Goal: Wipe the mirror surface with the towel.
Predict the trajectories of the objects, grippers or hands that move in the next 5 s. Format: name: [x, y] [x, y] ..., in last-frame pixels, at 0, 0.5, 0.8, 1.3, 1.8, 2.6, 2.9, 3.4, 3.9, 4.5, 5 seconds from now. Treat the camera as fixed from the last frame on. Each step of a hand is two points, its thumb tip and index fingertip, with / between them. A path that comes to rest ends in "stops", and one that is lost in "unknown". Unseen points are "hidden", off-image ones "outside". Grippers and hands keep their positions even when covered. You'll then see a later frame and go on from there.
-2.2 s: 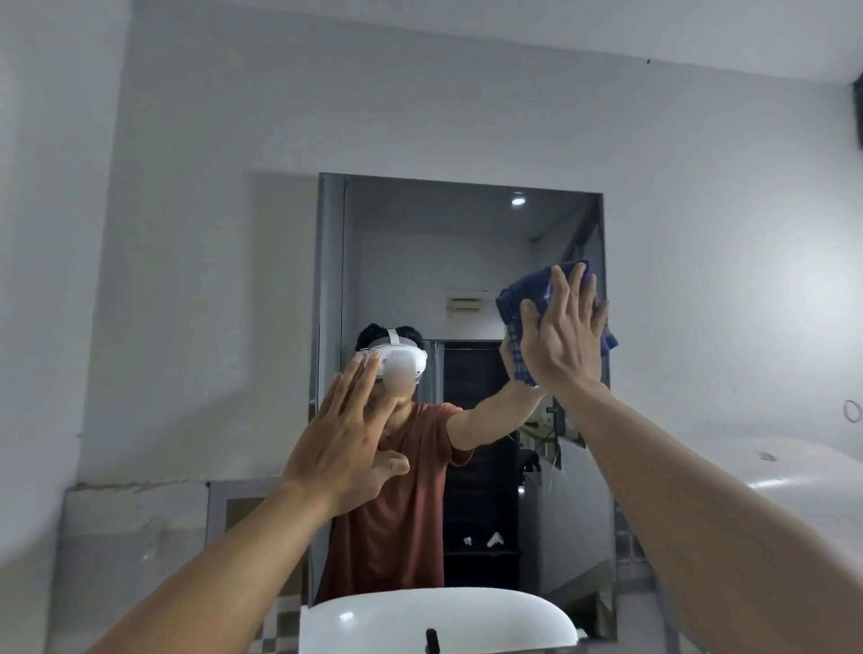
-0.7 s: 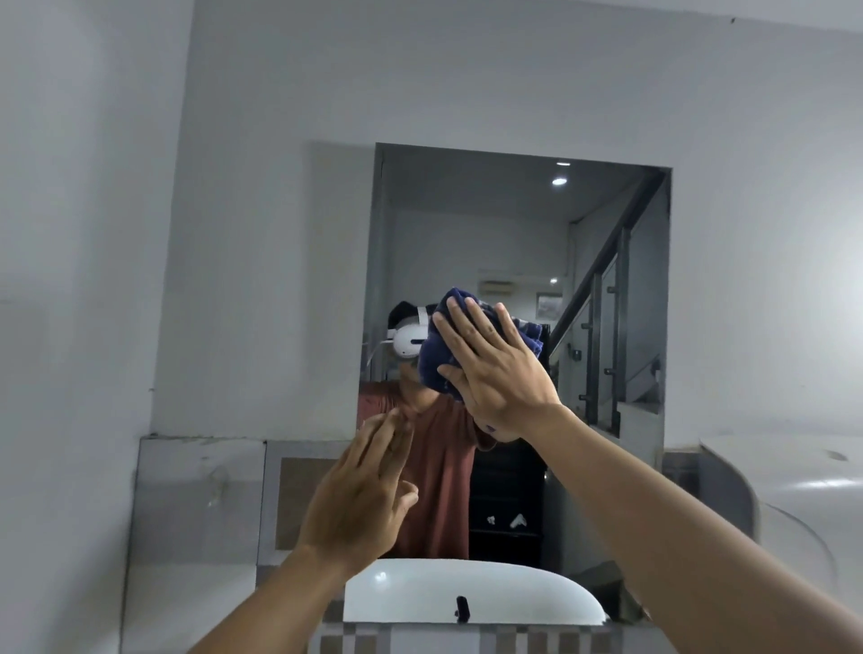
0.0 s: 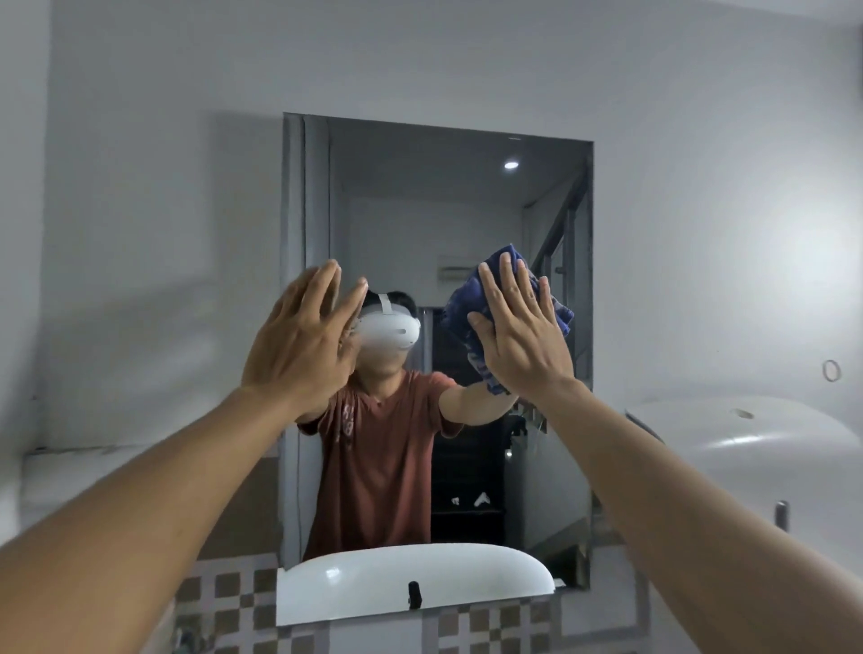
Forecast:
dark blue plaid towel: [507, 317] [551, 348] [543, 388] [462, 380] [332, 411] [470, 426] [533, 423] [524, 488] [375, 472] [401, 528] [532, 522]
left hand: [358, 333]/[352, 278] [359, 333]/[358, 275] [354, 319]/[352, 267] [348, 303]/[347, 249] [336, 292]/[339, 241] [350, 390]/[345, 333] [352, 392]/[345, 334] [347, 393]/[339, 333] [332, 374]/[337, 329] [344, 396]/[349, 346] [349, 413]/[347, 359]
right hand: [482, 312]/[490, 267] [539, 332]/[561, 296] [531, 373]/[558, 339] [434, 386]/[457, 342] [299, 436]/[294, 389] [439, 443]/[444, 394] [514, 422]/[531, 378] [508, 483]/[530, 440] [343, 494]/[339, 449] [372, 555]/[360, 512] [514, 522]/[533, 476]

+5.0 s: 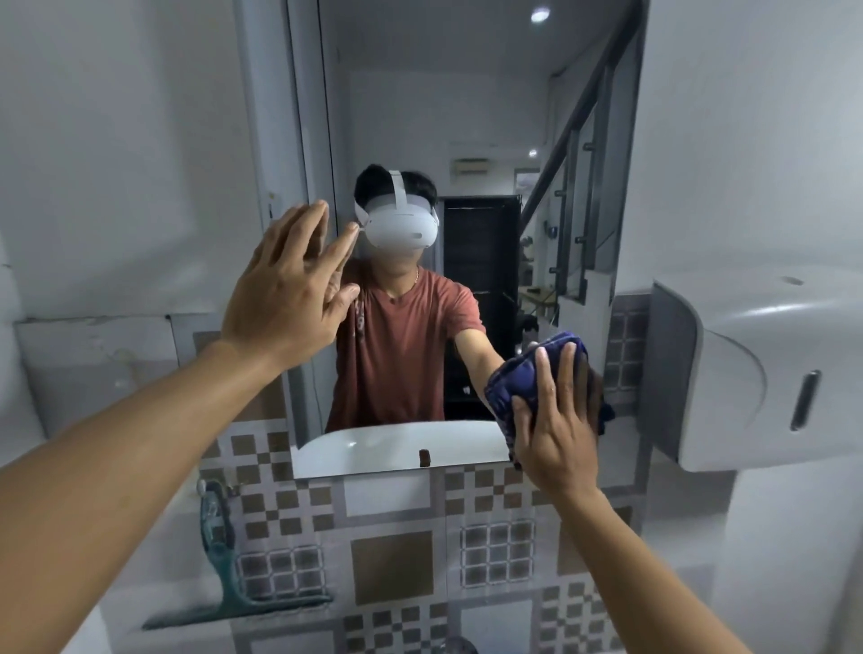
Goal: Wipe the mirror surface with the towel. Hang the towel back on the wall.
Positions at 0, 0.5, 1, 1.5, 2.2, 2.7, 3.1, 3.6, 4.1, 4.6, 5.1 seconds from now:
dark blue plaid towel: [542, 394] [519, 430] [397, 433] [329, 457] [300, 520] [182, 531] [73, 438] [74, 365] [81, 393] [90, 393] [107, 389]
left hand: [348, 282]/[341, 222] [341, 286]/[336, 225] [338, 288]/[337, 225] [339, 289]/[338, 228] [248, 397]/[268, 378] [189, 430]/[190, 433] [45, 351]/[25, 343] [14, 297]/[27, 294] [44, 329]/[87, 309] [47, 352]/[83, 350] [67, 349]/[77, 312]
right hand: [523, 394]/[547, 351] [493, 447]/[500, 399] [368, 462]/[353, 421] [316, 494]/[284, 463] [321, 465]/[296, 458] [231, 441]/[209, 428] [139, 380]/[94, 353] [137, 310]/[118, 300] [101, 356]/[84, 319] [120, 361]/[102, 332] [135, 353]/[97, 332]

